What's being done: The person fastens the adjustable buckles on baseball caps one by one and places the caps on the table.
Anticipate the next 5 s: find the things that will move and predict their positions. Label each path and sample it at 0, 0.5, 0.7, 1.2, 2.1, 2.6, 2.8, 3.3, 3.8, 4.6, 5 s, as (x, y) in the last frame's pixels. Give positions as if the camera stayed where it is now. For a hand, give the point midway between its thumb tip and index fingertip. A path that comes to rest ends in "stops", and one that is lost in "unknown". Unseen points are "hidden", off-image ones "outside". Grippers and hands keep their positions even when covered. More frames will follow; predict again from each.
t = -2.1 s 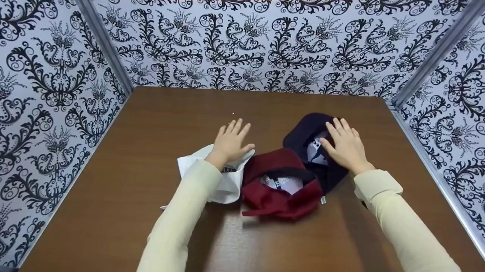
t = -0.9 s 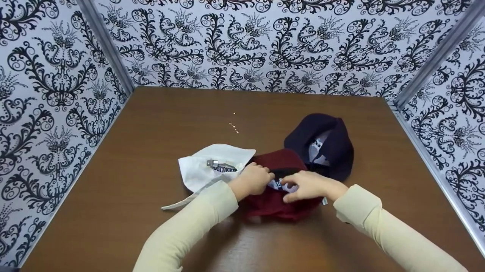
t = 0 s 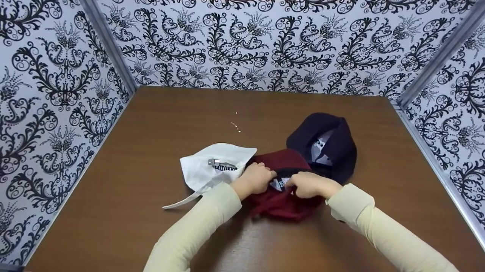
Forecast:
left hand: (270, 183) (271, 180) (273, 175) (278, 174) (286, 188) (276, 197) (272, 193) (280, 182) (282, 187) (283, 191) (282, 192)
right hand: (294, 194) (310, 186) (312, 184) (308, 182) (302, 161) (298, 161) (299, 165) (299, 157) (299, 169) (298, 190) (296, 194)

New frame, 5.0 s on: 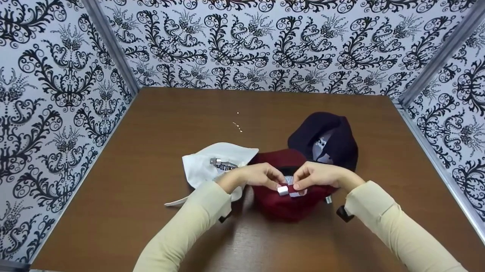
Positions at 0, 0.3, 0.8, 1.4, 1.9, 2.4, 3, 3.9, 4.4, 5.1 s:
left hand: (283, 191) (284, 190) (283, 188) (286, 187) (286, 185) (290, 182) (286, 186) (279, 197) (283, 191) (280, 190)
right hand: (297, 192) (296, 193) (298, 189) (298, 190) (307, 189) (299, 187) (303, 187) (296, 177) (288, 195) (293, 196)

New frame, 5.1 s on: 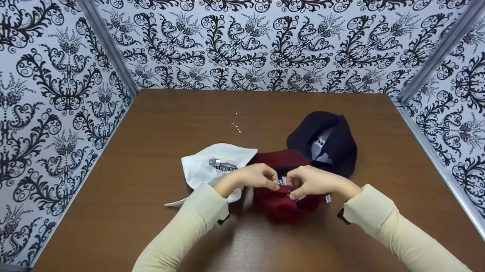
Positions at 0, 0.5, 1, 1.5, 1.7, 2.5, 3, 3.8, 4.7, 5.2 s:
red baseball cap: (286, 186) (286, 186) (288, 186) (287, 185) (287, 185) (292, 182) (292, 170) (285, 193) (284, 205) (282, 207)
left hand: (279, 190) (294, 192) (286, 197) (271, 196) (267, 195) (267, 168) (263, 146) (269, 159) (262, 169) (254, 182)
right hand: (292, 196) (292, 195) (310, 192) (323, 182) (324, 188) (328, 168) (330, 152) (308, 159) (306, 169) (313, 183)

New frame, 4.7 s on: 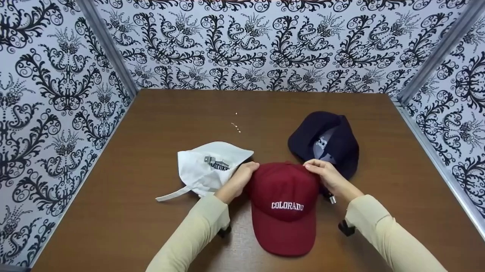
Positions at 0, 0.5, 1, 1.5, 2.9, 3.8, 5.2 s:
red baseball cap: (283, 206) (283, 207) (278, 206) (276, 206) (263, 160) (256, 135) (263, 127)
left hand: (262, 169) (254, 182) (253, 175) (254, 179) (267, 189) (260, 161) (242, 159)
right hand: (306, 169) (313, 183) (305, 176) (311, 183) (278, 189) (274, 165) (279, 167)

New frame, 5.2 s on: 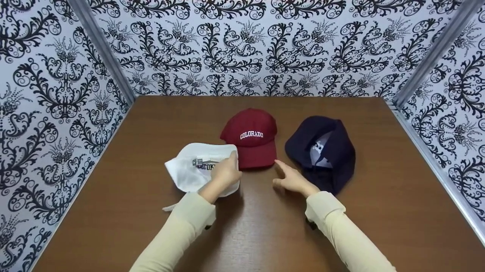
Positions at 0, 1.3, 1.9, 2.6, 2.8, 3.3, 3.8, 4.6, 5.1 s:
white baseball cap: (204, 168) (249, 197) (288, 208) (281, 191) (275, 184) (273, 177) (272, 177) (275, 178) (277, 178)
left hand: (238, 164) (288, 202) (270, 204) (261, 191) (255, 182) (252, 175) (255, 175) (257, 165) (258, 170)
right hand: (276, 172) (273, 185) (308, 189) (307, 178) (301, 172) (298, 160) (278, 185) (303, 179) (312, 172)

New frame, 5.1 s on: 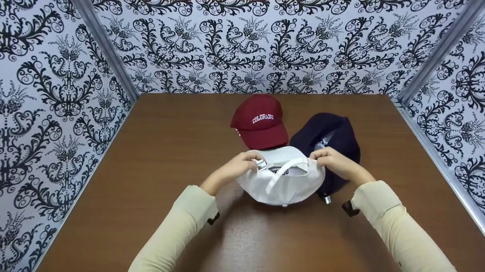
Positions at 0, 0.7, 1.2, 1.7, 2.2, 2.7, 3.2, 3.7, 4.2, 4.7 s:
white baseball cap: (281, 177) (284, 179) (283, 184) (287, 186) stops
left hand: (262, 169) (272, 169) (267, 169) (268, 176) (271, 179) (272, 183) (276, 184) (273, 182) (274, 183) (272, 186)
right hand: (316, 170) (281, 186) (305, 202) (312, 190) (316, 167) (309, 153) (296, 172) (295, 185) (295, 187) (292, 190)

